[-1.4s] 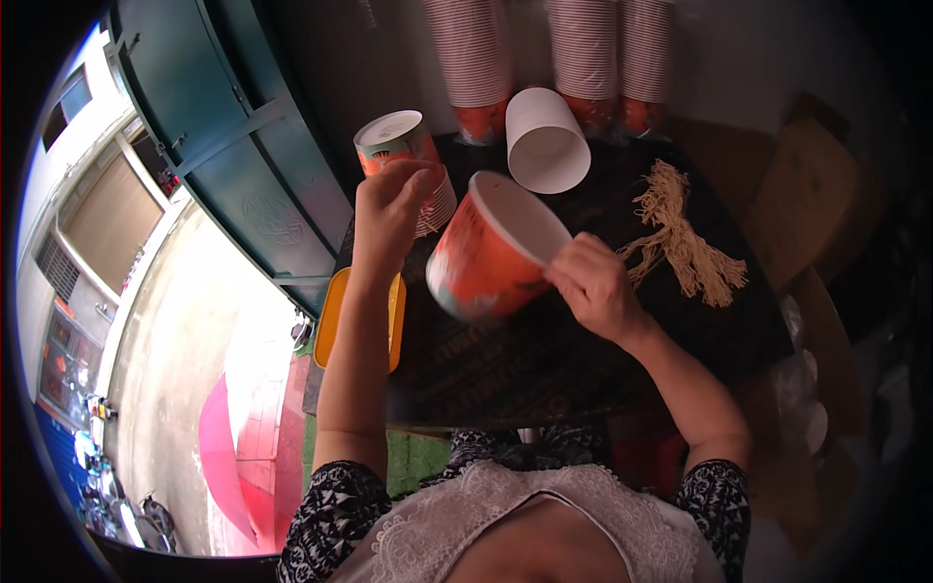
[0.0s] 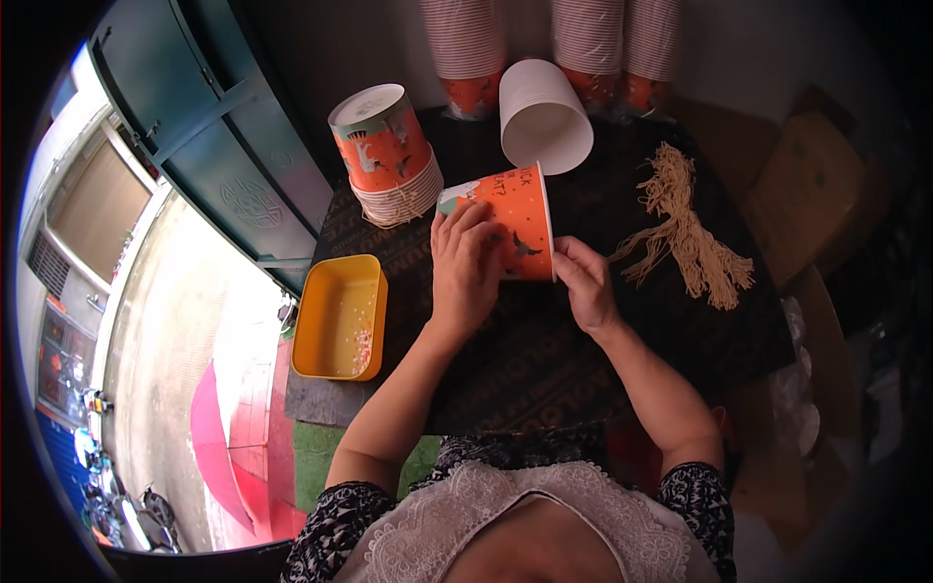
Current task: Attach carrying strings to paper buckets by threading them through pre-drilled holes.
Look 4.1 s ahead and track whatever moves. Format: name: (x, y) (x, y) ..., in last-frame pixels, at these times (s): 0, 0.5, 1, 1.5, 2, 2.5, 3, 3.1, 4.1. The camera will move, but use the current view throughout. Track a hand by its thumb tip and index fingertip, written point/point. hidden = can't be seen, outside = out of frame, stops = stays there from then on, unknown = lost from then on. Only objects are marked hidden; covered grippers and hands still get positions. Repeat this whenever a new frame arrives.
orange paper bucket: (503, 222) (498, 219) (498, 223) (515, 221) (516, 220) (520, 219) (523, 217) (526, 216) (527, 207)
left hand: (494, 248)/(495, 227) (488, 247)/(485, 227) (519, 282)/(514, 275) (516, 280)/(510, 273) (514, 278)/(509, 274) (511, 278)/(508, 274) (511, 278)/(508, 275) (512, 278)/(507, 275) (315, 285)/(316, 282)
right hand: (559, 250)/(546, 259) (542, 264)/(538, 261) (538, 267)/(530, 258) (527, 277)/(526, 266) (523, 282)/(526, 274) (523, 287)/(529, 276) (525, 289)/(528, 276) (524, 287)/(526, 275) (546, 270)/(548, 262)

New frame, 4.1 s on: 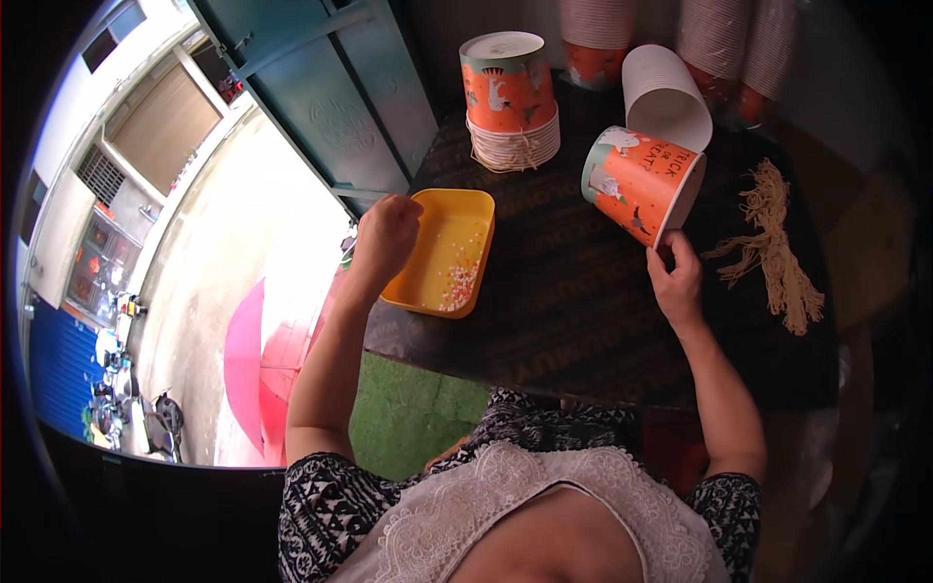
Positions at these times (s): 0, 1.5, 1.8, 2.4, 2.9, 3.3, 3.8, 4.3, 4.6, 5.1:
orange paper bucket: (643, 184) (593, 205) (578, 208) (580, 197) (602, 199) stops
single beige string: hidden hidden hidden (715, 276) (686, 317) (697, 311) (670, 321) (697, 305) (689, 316) (717, 292)
bundle of beige strings: (773, 245) (773, 245) (773, 245) (773, 245) (773, 245) (773, 245) (761, 247) (770, 237) (793, 247) (793, 247)
left hand: (414, 213)/(414, 210) (586, 223)/(593, 202) (566, 227)/(560, 214) (573, 233)/(563, 217) (569, 266)/(578, 251) (632, 345)/(638, 325) (603, 365)/(604, 368) (602, 365)/(602, 369) (614, 348)/(614, 352) (624, 313)/(622, 309)
right hand: (651, 249)/(655, 242) (734, 268)/(731, 262) (749, 271)/(750, 267) (687, 310)/(691, 306) (636, 338)/(649, 337) (647, 334)/(657, 331) (738, 240)/(749, 228) (765, 224)/(773, 211) (687, 229)/(677, 220) (637, 305)/(642, 302)

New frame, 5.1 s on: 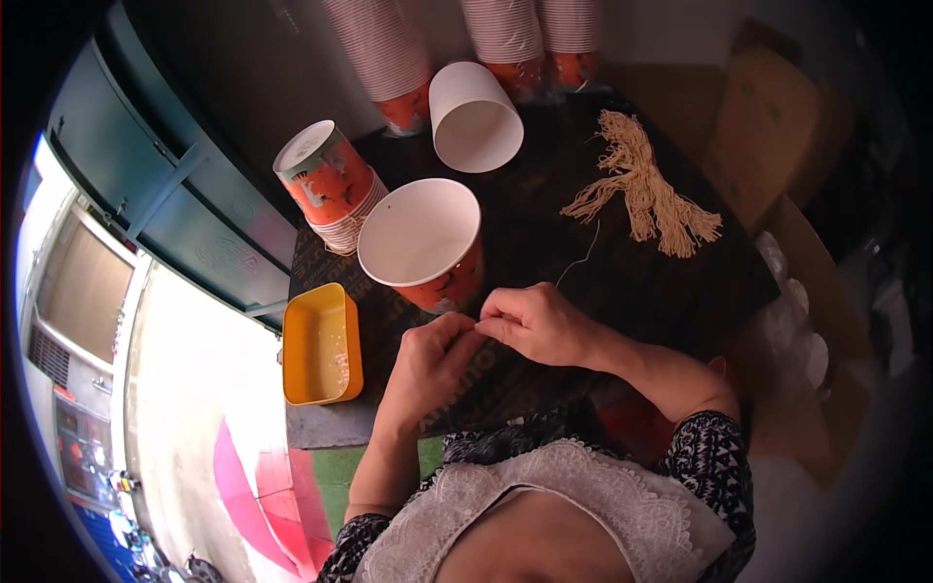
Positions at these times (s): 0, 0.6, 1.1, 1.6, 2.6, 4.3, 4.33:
single beige string: (563, 275) (558, 288) (559, 284) (570, 270) (561, 274) (554, 322) (552, 319)
left hand: (476, 338)/(475, 334) (471, 344)/(467, 342) (447, 321)/(446, 328) (409, 295)/(411, 303) (399, 297)/(402, 303) (476, 285)/(472, 285) (473, 285)/(470, 285)
right hand: (481, 327)/(488, 322) (483, 335)/(482, 338) (482, 328)/(487, 333) (491, 284)/(509, 293) (475, 275)/(491, 282) (484, 273)/(491, 273) (483, 273)/(490, 273)

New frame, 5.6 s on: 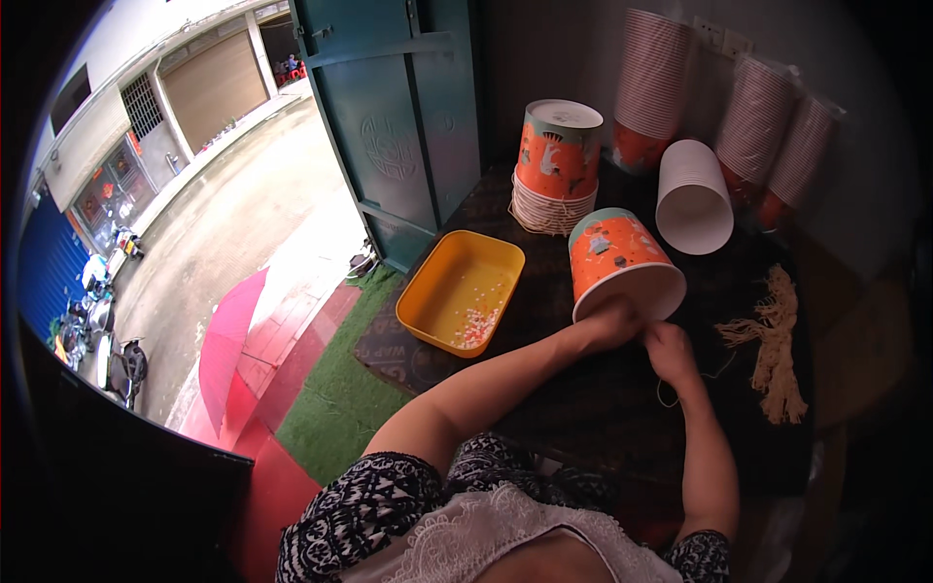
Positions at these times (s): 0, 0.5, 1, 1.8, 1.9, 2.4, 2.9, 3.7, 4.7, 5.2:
single beige string: (665, 401) (665, 394) (619, 398) stops
left hand: (640, 325)/(633, 326) (633, 330)/(636, 327) (630, 323)/(630, 321) (622, 331)/(624, 328) (621, 332)/(623, 328) (625, 331)/(628, 325) (626, 323)/(626, 320) stops
right hand: (645, 332)/(643, 333) (648, 323)/(643, 333) (653, 320)/(650, 324) (639, 325)/(636, 310) (638, 326)/(636, 316) (638, 324)/(639, 321) (634, 328)/(635, 330) (641, 320)/(640, 313) (646, 320)/(641, 305) (640, 329)/(638, 318)

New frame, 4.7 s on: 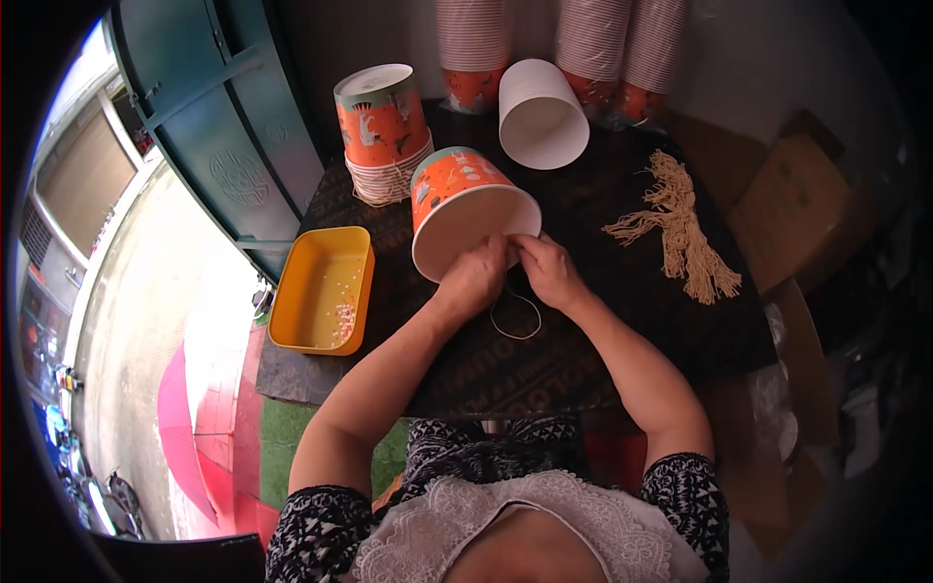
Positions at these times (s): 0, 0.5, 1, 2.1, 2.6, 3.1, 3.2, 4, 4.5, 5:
orange paper bucket: (472, 211) (473, 210) (471, 210) (466, 211) (459, 214) (453, 217) (454, 216) stops
single beige string: (519, 337) (521, 337) (525, 337) (527, 327) (524, 326) (547, 244) (532, 255) (573, 238) stops
right hand: (523, 248)/(511, 235) (520, 260)/(515, 249) (518, 263)/(519, 256) (523, 269)/(516, 263) (509, 280)/(524, 272) (571, 231)/(577, 223) (547, 240)/(553, 238) (516, 252)/(519, 251) (511, 256)/(515, 248) (506, 261)/(507, 255)

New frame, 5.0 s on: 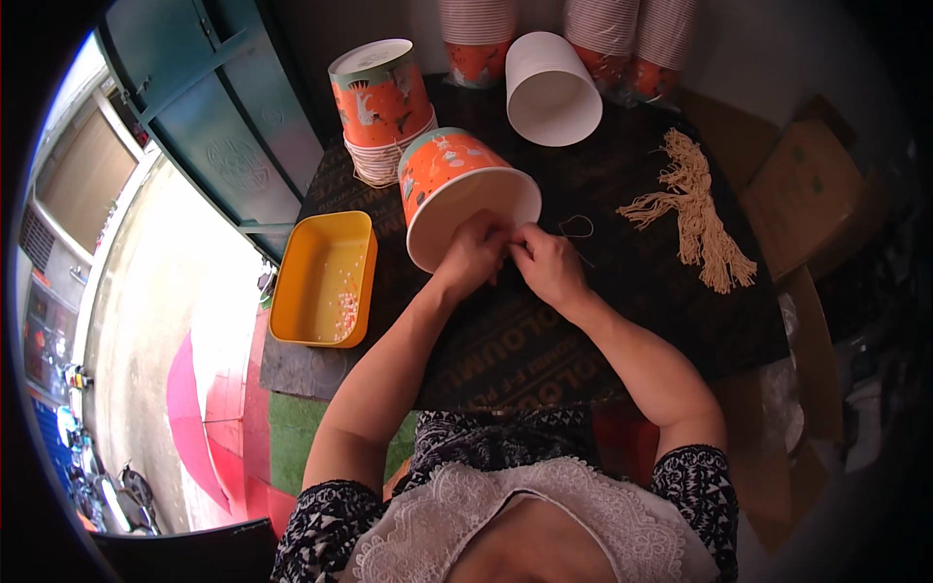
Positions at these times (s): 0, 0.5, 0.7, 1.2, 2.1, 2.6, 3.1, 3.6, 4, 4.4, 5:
orange paper bucket: (468, 197) (466, 196) (466, 195) (472, 192) (474, 191) (471, 192) (478, 191) (473, 192) (468, 193) (466, 186) (514, 171)
single beige string: (582, 223) (581, 223) (581, 222) (579, 223) (579, 225) (579, 225) (581, 224) (581, 225) (577, 227) (574, 228) (571, 241)
left hand: (506, 235)/(510, 233) (500, 237)/(512, 234) (500, 240)/(508, 234) (503, 251)/(503, 243) (503, 252)/(503, 248) (503, 253)/(504, 250) (510, 248)/(504, 247) (507, 248)/(503, 249) (498, 245)/(494, 252) (489, 240)/(483, 241) (529, 264)/(512, 261)
right hand: (515, 245)/(517, 238) (517, 241)/(517, 238) (516, 241)/(518, 239) (516, 241)/(521, 240) (517, 247)/(520, 247) (519, 247)/(521, 247) (518, 246)/(516, 246) (519, 247)/(521, 245) (528, 257)/(520, 256) (521, 254)/(523, 259) (588, 193)/(590, 183)

